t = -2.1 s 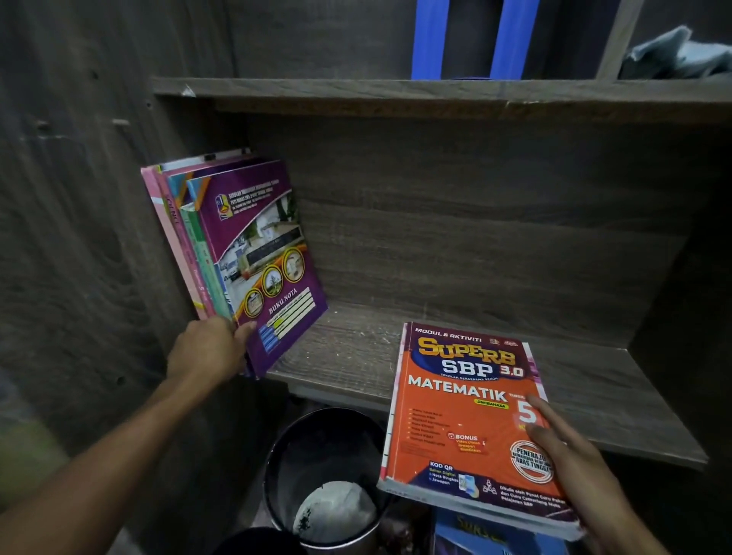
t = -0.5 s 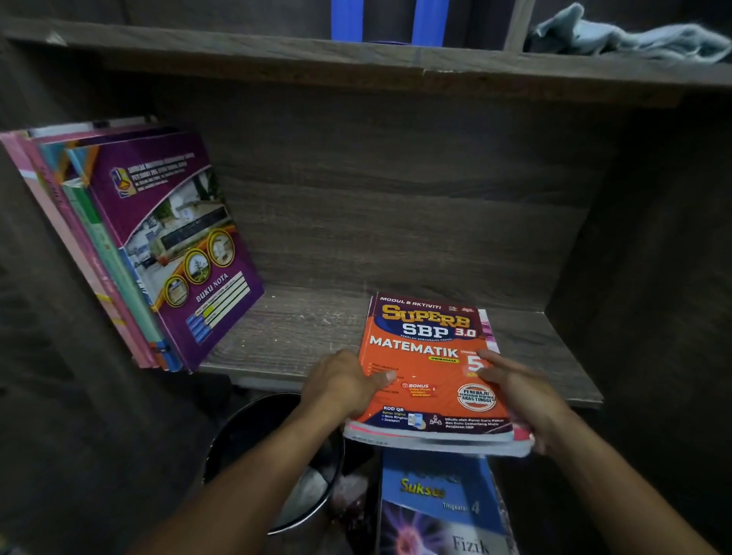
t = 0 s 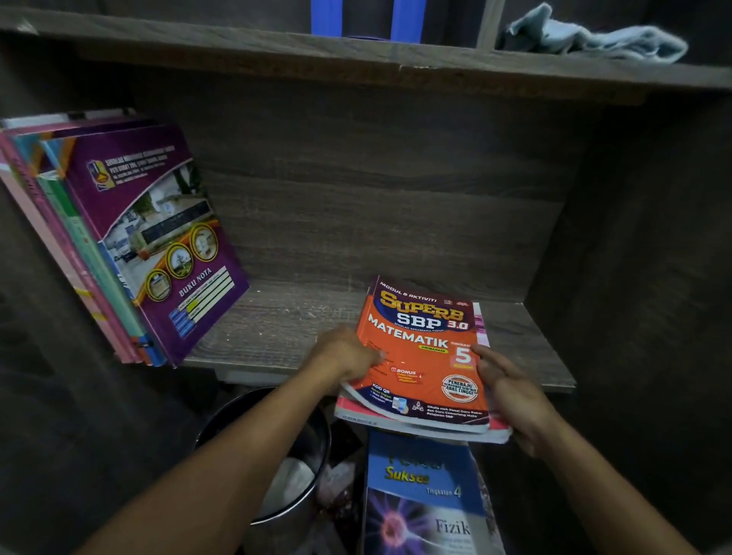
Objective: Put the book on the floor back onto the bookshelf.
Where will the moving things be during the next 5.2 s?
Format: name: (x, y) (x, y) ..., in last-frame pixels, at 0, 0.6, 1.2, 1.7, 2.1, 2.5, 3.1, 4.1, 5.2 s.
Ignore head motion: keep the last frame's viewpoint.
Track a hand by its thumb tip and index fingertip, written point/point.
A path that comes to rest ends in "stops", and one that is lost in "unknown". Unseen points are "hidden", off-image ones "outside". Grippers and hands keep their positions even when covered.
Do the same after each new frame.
orange Superb SBP Matematik book: (420, 352) (418, 354) (217, 237) (187, 272) (194, 273) (175, 258) (160, 255) (143, 248) (146, 262)
purple Buku Nota notebook: (164, 240) (164, 240) (164, 240) (164, 240) (164, 240) (164, 240) (164, 240) (53, 138) outside
pink Anjakan Prima book: (480, 332) (477, 335) (412, 368) (413, 367) (411, 364) (410, 365) (393, 359) (336, 314) (336, 314)
left hand: (386, 353)/(374, 353) (381, 358)/(393, 350) (224, 296)/(211, 249) (167, 286)/(145, 290) (170, 303)/(163, 313) (171, 295)/(148, 305) (136, 287)/(111, 276) (70, 153)/(67, 126) (5, 216)/outside
right hand: (481, 360)/(469, 347) (478, 379)/(472, 354) (463, 389)/(463, 357) (462, 388)/(462, 355) (462, 390)/(463, 359) (462, 388)/(463, 357) (431, 401)/(443, 370) (160, 230)/(175, 189) (91, 224)/(80, 145)

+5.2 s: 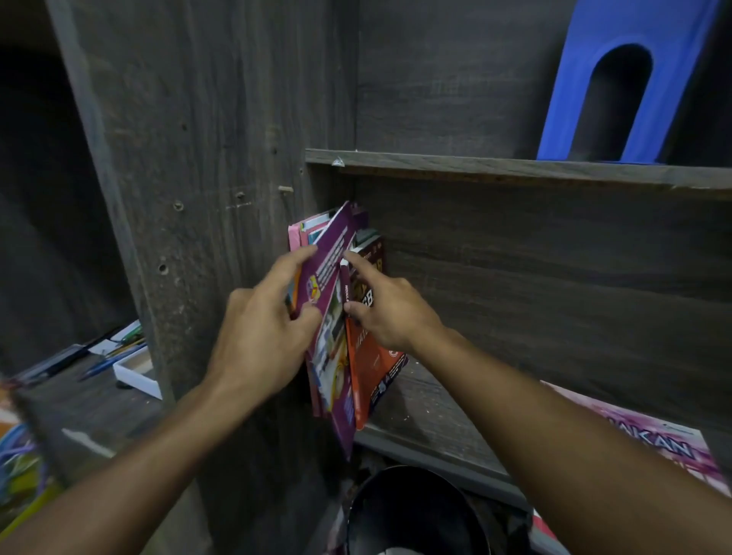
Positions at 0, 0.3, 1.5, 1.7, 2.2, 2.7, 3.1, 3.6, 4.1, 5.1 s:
orange Superb SBP Matematik book: (372, 338) (366, 321) (377, 342) (382, 344) (387, 349) (386, 345) (383, 341) (378, 339) (361, 345) (367, 324)
purple Buku Nota notebook: (332, 320) (286, 332) (228, 360) (246, 350) (326, 319) (333, 317) (337, 307) (334, 299) (322, 291) (322, 291)
bunch of green-spined books: hidden hidden (337, 358) (348, 357) (364, 363) (356, 356) (347, 348) (333, 340) (316, 328) (565, 426)
left hand: (317, 301)/(317, 241) (256, 273)/(253, 186) (178, 274)/(170, 165) (193, 263)/(181, 156) (308, 265)/(303, 208) (327, 321)/(303, 253) (337, 342)/(330, 337) (330, 356)/(320, 351) (346, 370)/(329, 365) (363, 385)/(357, 332)
right hand: (341, 301)/(345, 240) (343, 354)/(347, 272) (326, 274)/(328, 254) (346, 273)/(346, 256) (369, 277)/(373, 262) (363, 275)/(367, 261) (366, 275)/(370, 267) (350, 274)/(351, 264) (319, 290)/(336, 244) (356, 339)/(368, 266)

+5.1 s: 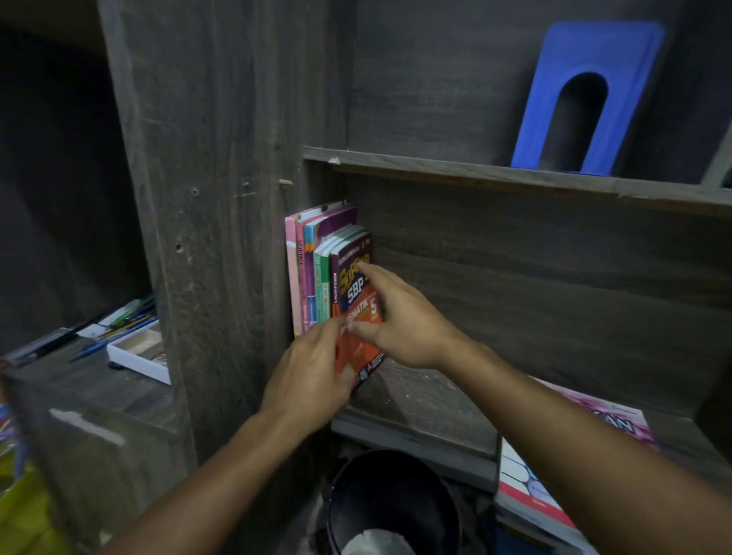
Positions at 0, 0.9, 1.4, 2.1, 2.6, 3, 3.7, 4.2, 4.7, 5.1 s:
orange Superb SBP Matematik book: (355, 311) (384, 324) stops
pink Anjakan Prima book: (560, 463) (560, 463) (572, 461) (578, 465) (585, 463) (542, 370) (377, 310) (368, 315) stops
teal PBD Plus Fizik book: hidden hidden hidden hidden (546, 523) (602, 494) (583, 475) stops
left hand: (352, 364)/(346, 317) (544, 462)/(527, 401) (554, 467)/(540, 436) (544, 470)/(524, 454) (548, 455)/(562, 456) (514, 392)/(521, 362) (375, 370)/(355, 364) (366, 398)/(347, 388) (362, 402)/(350, 397) (499, 459)/(481, 472)
right hand: (347, 321)/(358, 256) (607, 488)/(622, 413) (621, 495)/(645, 459) (634, 504)/(655, 482) (657, 488)/(646, 478) (656, 510)/(646, 475) (660, 517)/(649, 482) (654, 515)/(653, 480) (649, 523)/(658, 495) (651, 523)/(660, 495)

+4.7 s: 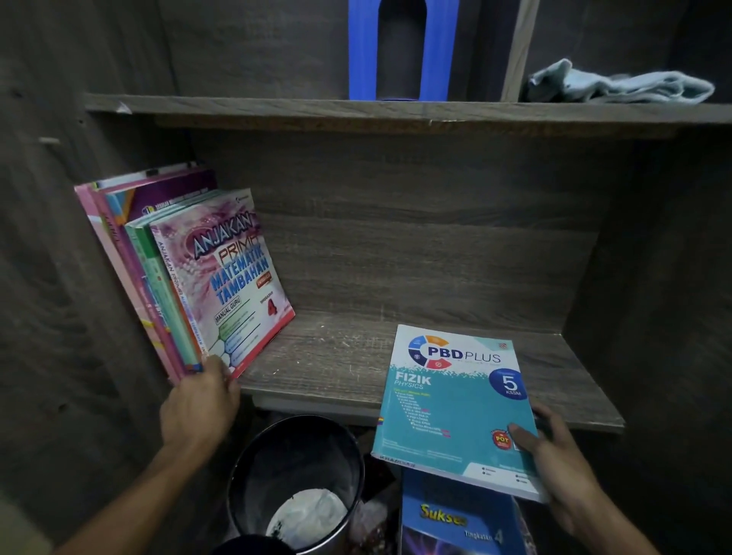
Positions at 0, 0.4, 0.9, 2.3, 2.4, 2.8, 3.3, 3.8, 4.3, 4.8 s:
orange Superb SBP Matematik book: (186, 315) (186, 315) (186, 315) (186, 315) (186, 315) (186, 315) (186, 315) (155, 304) (152, 304) (81, 351)
pink Anjakan Prima book: (226, 284) (227, 287) (227, 287) (227, 287) (227, 287) (227, 287) (227, 287) (188, 292) (188, 302) (118, 328)
teal PBD Plus Fizik book: (457, 404) (456, 406) (462, 402) (208, 271) (209, 275) (200, 277) (187, 288) (191, 294) (193, 302) (63, 308)
left hand: (238, 378)/(223, 376) (373, 407)/(357, 423) (413, 411)/(397, 404) (196, 260)/(186, 228) (186, 257)/(173, 228) (183, 264)/(151, 236) (181, 276)/(151, 209) (169, 270)/(145, 220) (156, 263)/(152, 193) (73, 273)/(94, 232)
right hand: (505, 434)/(516, 409) (506, 435)/(516, 408) (516, 435)/(523, 401) (221, 369)/(231, 320) (216, 362)/(230, 313) (204, 363)/(230, 310) (186, 230)/(195, 205) (161, 232)/(170, 209) (160, 236)/(162, 209) (55, 404)/(130, 300)

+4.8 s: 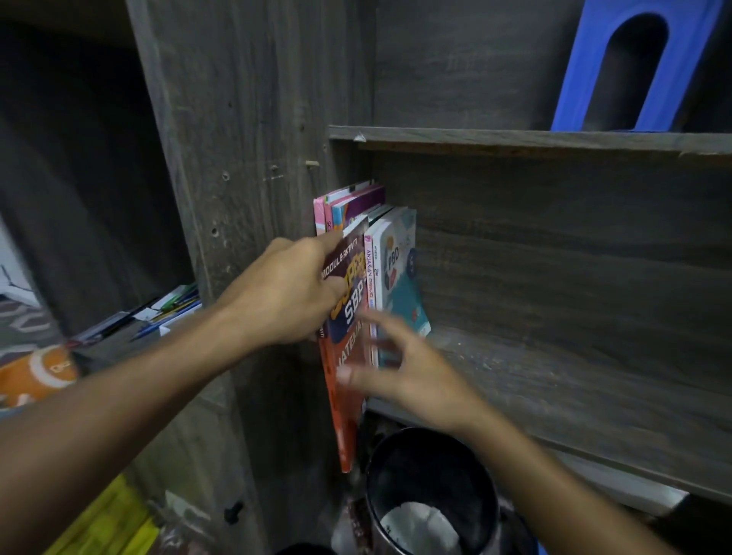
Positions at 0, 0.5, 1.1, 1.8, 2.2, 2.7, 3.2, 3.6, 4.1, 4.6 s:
orange Superb SBP Matematik book: (347, 338) (406, 305) (401, 300) (403, 299) (401, 295) (402, 293) (403, 291) (400, 290) (393, 302) (393, 302)
left hand: (341, 273)/(350, 240) (401, 244)/(422, 183) (368, 280)/(362, 262) (391, 251)/(380, 214) (382, 280)/(374, 239) (367, 310)/(366, 222) (362, 343)/(349, 279) (356, 335)/(356, 278) (398, 371)/(394, 306) (516, 442)/(517, 368)
right hand: (330, 378)/(355, 298) (371, 404)/(407, 295) (374, 372)/(394, 317) (382, 389)/(399, 328) (375, 382)/(383, 326) (364, 380)/(393, 320) (373, 364)/(379, 329) (383, 335)/(387, 293) (408, 374)/(414, 294) (551, 462)/(560, 370)

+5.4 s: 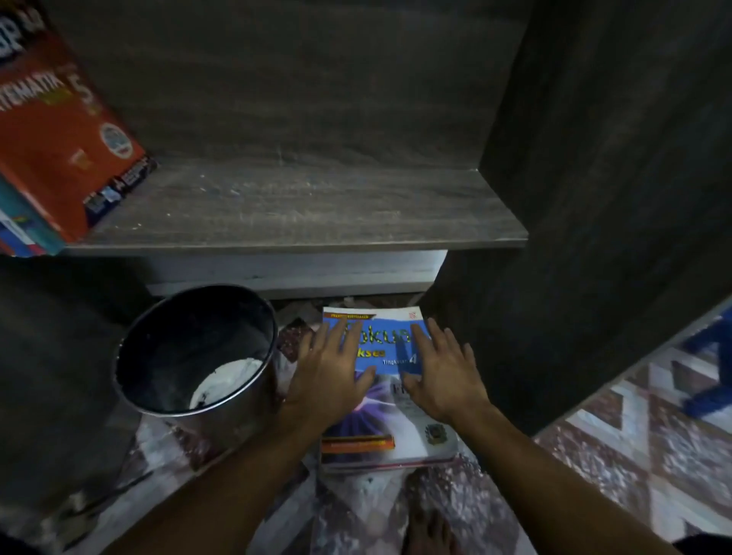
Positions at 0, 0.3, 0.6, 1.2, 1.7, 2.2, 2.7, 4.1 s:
book stack with blue Fokus Fizik cover: (383, 387) (383, 387) (383, 387) (381, 382) (389, 379) (382, 382) (367, 383) (332, 190)
left hand: (370, 375)/(352, 345) (370, 377)/(353, 333) (368, 385)/(345, 346) (362, 376)/(324, 341) (355, 366)/(347, 363) (354, 376)/(346, 372) (338, 371)/(343, 375) (274, 164)/(296, 158)
right hand: (401, 370)/(415, 318) (402, 374)/(424, 337) (404, 376)/(429, 347) (408, 381)/(422, 366) (416, 386)/(422, 368) (408, 391)/(411, 372) (407, 386)/(405, 370) (416, 166)/(399, 139)

